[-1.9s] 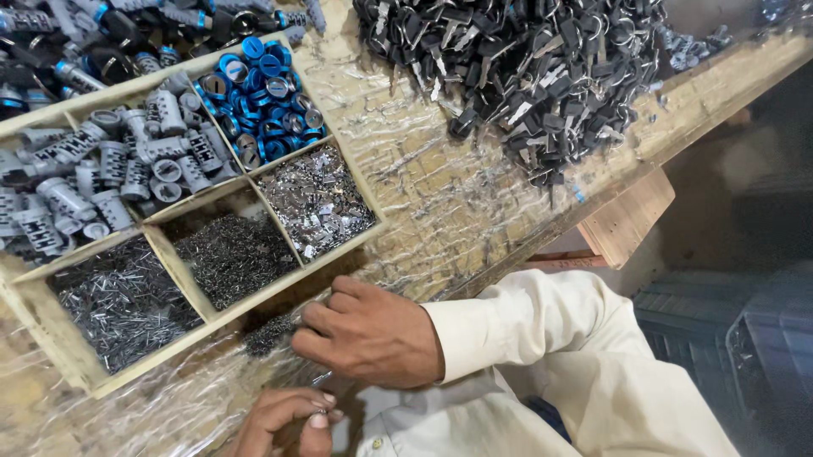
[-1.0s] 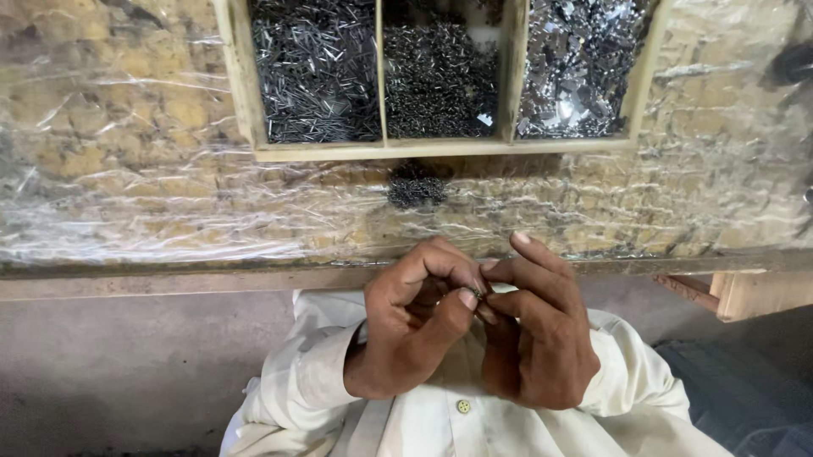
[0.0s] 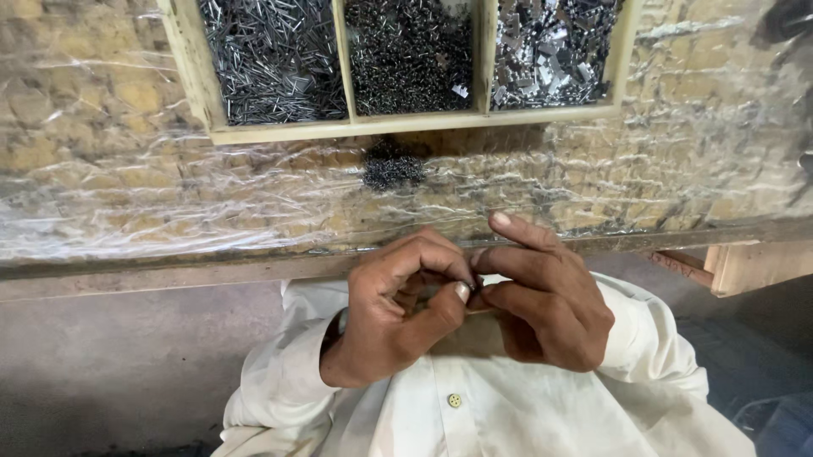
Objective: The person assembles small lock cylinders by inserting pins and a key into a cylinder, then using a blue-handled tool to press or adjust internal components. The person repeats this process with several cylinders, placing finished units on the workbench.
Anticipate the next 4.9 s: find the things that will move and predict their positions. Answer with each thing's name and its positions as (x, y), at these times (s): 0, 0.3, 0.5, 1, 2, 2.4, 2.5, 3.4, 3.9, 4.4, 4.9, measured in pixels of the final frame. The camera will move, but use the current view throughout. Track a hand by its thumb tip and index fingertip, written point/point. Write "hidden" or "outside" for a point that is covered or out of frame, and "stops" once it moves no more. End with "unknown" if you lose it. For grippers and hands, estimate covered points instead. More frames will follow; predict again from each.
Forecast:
grey lock cylinder: hidden hidden hidden outside (513, 313) (520, 262) (550, 261) (506, 247) (486, 240) (490, 271) (493, 302)
blue lock cap: hidden hidden hidden hidden hidden hidden hidden outside (518, 256) (504, 315) (505, 308)
pair of black-headed keys on a ring: hidden hidden hidden hidden hidden hidden hidden hidden outside outside (656, 132)
tiny metal shutter plate: (475, 287) (457, 288) (415, 279) (421, 274) hidden hidden hidden hidden hidden hidden hidden
left hand: (460, 291)/(464, 285) (438, 286)/(444, 281) (405, 279)/(408, 271) (410, 277)/(414, 267) (483, 322)/(476, 315) (518, 292)/(516, 259) (541, 302)/(528, 255) (484, 272)/(490, 257) (477, 260)/(476, 249) (488, 325)/(495, 277) (523, 320)/(522, 289)
right hand: (484, 296)/(498, 283) (461, 302)/(483, 264) (489, 177)/(493, 80) (327, 16)/outside (523, 306)/(516, 278) (527, 278)/(536, 263) (503, 280)/(522, 250) (676, 16)/(651, 13) (527, 268)/(536, 233) (529, 310)/(526, 298) (651, 136)/(674, 81)

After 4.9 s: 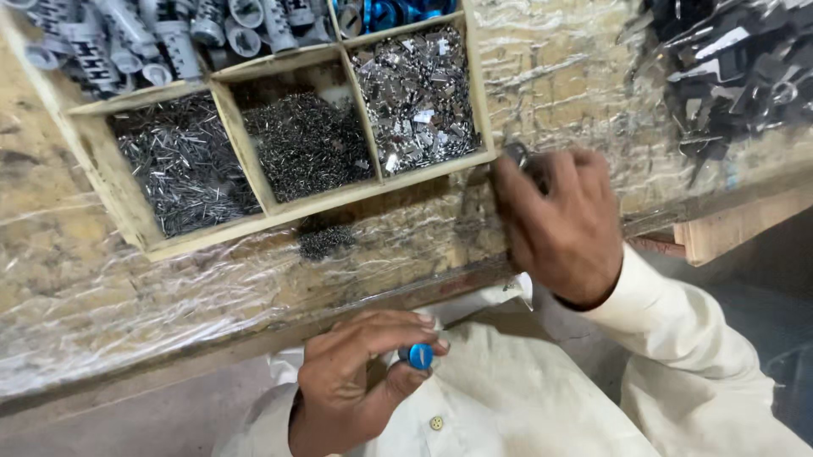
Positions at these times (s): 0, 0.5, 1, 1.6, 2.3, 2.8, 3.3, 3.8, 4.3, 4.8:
grey lock cylinder: (409, 353) (397, 341) (381, 333) (456, 224) (541, 100) hidden hidden hidden hidden (549, 87)
blue lock cap: (420, 357) (410, 342) (394, 334) (390, 328) (562, 111) hidden hidden hidden hidden (568, 88)
pair of black-headed keys on a ring: (527, 168) (527, 204) (491, 256) (442, 326) (583, 117) (599, 101) (616, 85) stops
left hand: (439, 365)/(433, 335) (419, 362)/(417, 330) (410, 345)/(405, 313) (383, 328)/(376, 308) (422, 339)/(380, 274) (419, 341)/(388, 291) (420, 338)/(392, 291) (413, 338)/(386, 293) (412, 337)/(384, 290) (361, 366)/(369, 363)
right hand: (525, 172)/(520, 128) (531, 187)/(524, 169) (584, 206)/(584, 190) (445, 332)/(444, 316) (556, 173)/(541, 123) (481, 147)/(452, 119) (488, 152)/(446, 122) (481, 150)/(440, 118) (470, 144)/(454, 131) (435, 290)/(425, 250)

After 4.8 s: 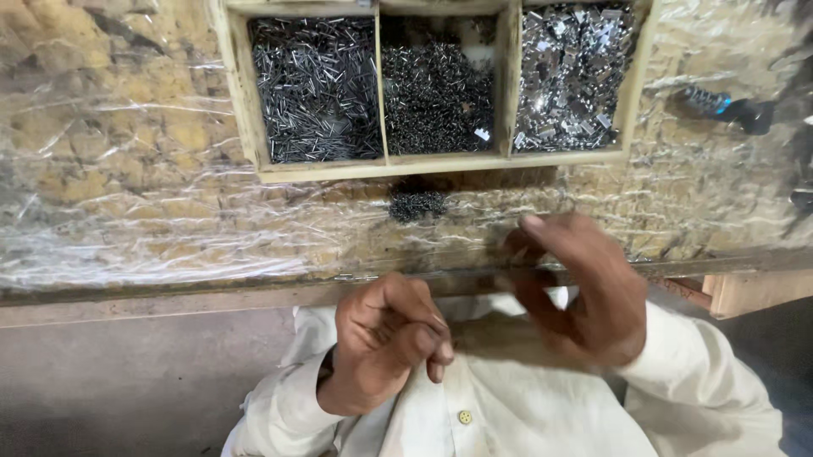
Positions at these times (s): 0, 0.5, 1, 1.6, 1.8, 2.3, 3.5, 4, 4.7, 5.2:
tiny metal shutter plate: hidden hidden (460, 335) (466, 325) (477, 320) (489, 320) (455, 322) (464, 322) (477, 321) (479, 327)
left hand: (437, 341)/(439, 340) (421, 359)/(422, 347) (443, 325)/(442, 321) (456, 325)/(452, 316) (466, 324)/(458, 314) (474, 327)/(476, 319) (442, 315)/(441, 308) (478, 347)/(466, 338) (461, 323)/(463, 320) (463, 326)/(465, 323)
right hand: (515, 282)/(524, 240) (544, 238)/(530, 210) (529, 242)/(533, 227) (500, 328)/(494, 321) (495, 319)/(492, 311) (513, 316)/(505, 311) (481, 219)/(482, 210) (529, 306)/(526, 299) (505, 320)/(503, 318) (503, 327)/(503, 325)

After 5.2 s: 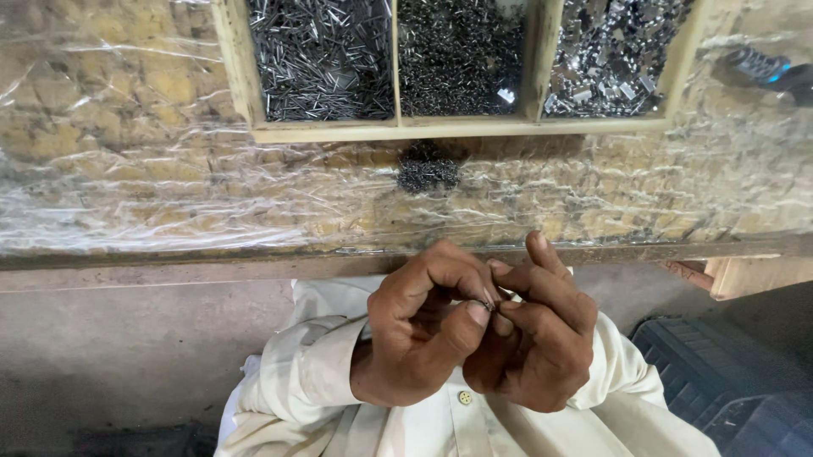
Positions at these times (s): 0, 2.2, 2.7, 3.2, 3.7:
grey lock cylinder: hidden outside (514, 307) (510, 323) (492, 330)
tiny metal shutter plate: (490, 306) (479, 280) (487, 320) (501, 319) hidden
left hand: (475, 306)/(476, 301) (465, 282)/(467, 275) (475, 317)/(476, 317) (488, 324)/(481, 316) (470, 338)/(459, 333)
right hand: (515, 306)/(516, 305) outside (518, 311)/(535, 281) (522, 322)/(496, 286) (511, 309)/(504, 295)

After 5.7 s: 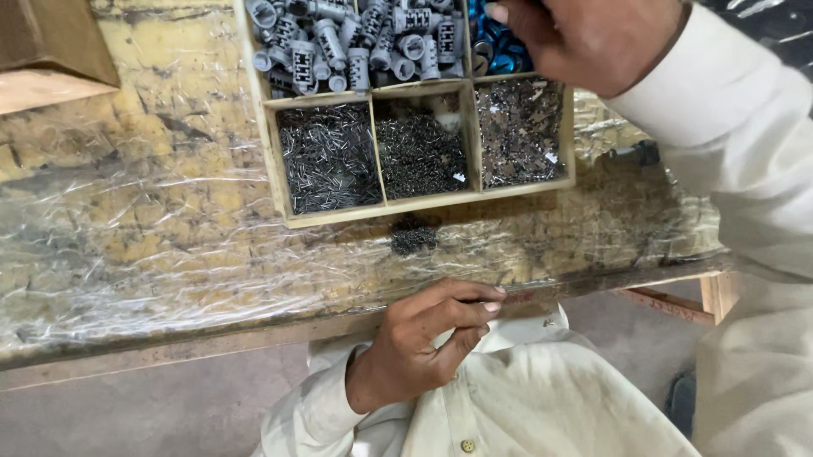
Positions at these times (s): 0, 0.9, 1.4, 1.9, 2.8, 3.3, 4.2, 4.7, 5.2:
grey lock cylinder: (619, 157) (619, 157) (619, 157) (619, 157) (619, 157) (513, 221) (524, 355) hidden hidden
blue lock cap: (640, 154) (640, 154) (640, 154) (640, 154) (640, 154) (516, 245) (539, 332) hidden hidden
pair of black-headed keys on a ring: (648, 152) (648, 152) (648, 152) (648, 152) (648, 152) (535, 285) (545, 308) hidden hidden
grey lock cylinder: hidden hidden hidden (462, 320) (456, 370) (459, 326) hidden hidden hidden
blue lock cap: hidden (506, 246) (523, 292) (486, 324) (468, 373) (470, 326) hidden hidden hidden
left hand: (482, 325)/(482, 320) (468, 329)/(465, 319) (467, 327)/(462, 324) (456, 326)/(448, 315) (480, 376)/(479, 353) (470, 328)/(465, 302) (474, 352)/(434, 276) (473, 347)/(436, 278) (482, 343)/(459, 292)

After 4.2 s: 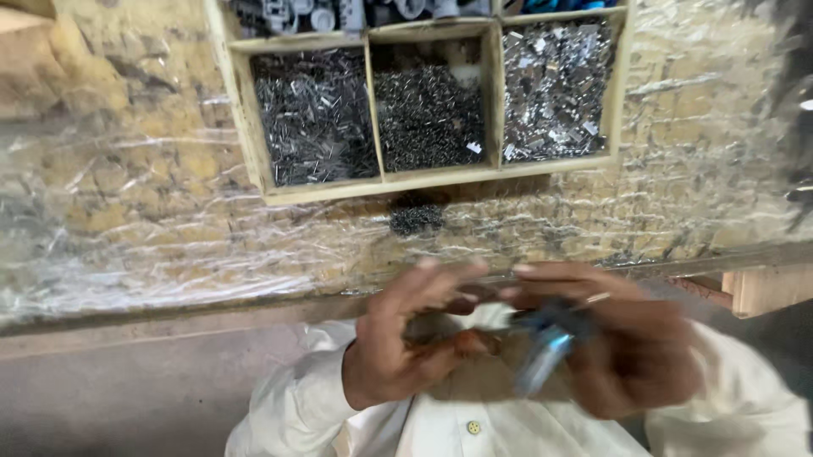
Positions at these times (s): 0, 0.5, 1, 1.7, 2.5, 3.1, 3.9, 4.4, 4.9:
tiny metal shutter plate: hidden hidden hidden hidden (458, 362) (470, 341) (483, 316) (506, 324) hidden
left hand: (477, 346)/(437, 261) (477, 338)/(439, 262) (487, 337)/(464, 281) (487, 338)/(468, 290) (459, 378)/(446, 359) (472, 385)/(460, 360) (471, 319)/(465, 315) (488, 331)/(488, 324) (443, 328)/(434, 318)
right hand: (548, 321)/(570, 260) (606, 173)/(581, 147) (583, 136)/(557, 104) (626, 137)/(620, 123) (476, 287)/(447, 241) (502, 261)/(498, 239) (513, 314)/(507, 306) (538, 316)/(533, 312) (438, 240)/(409, 229)

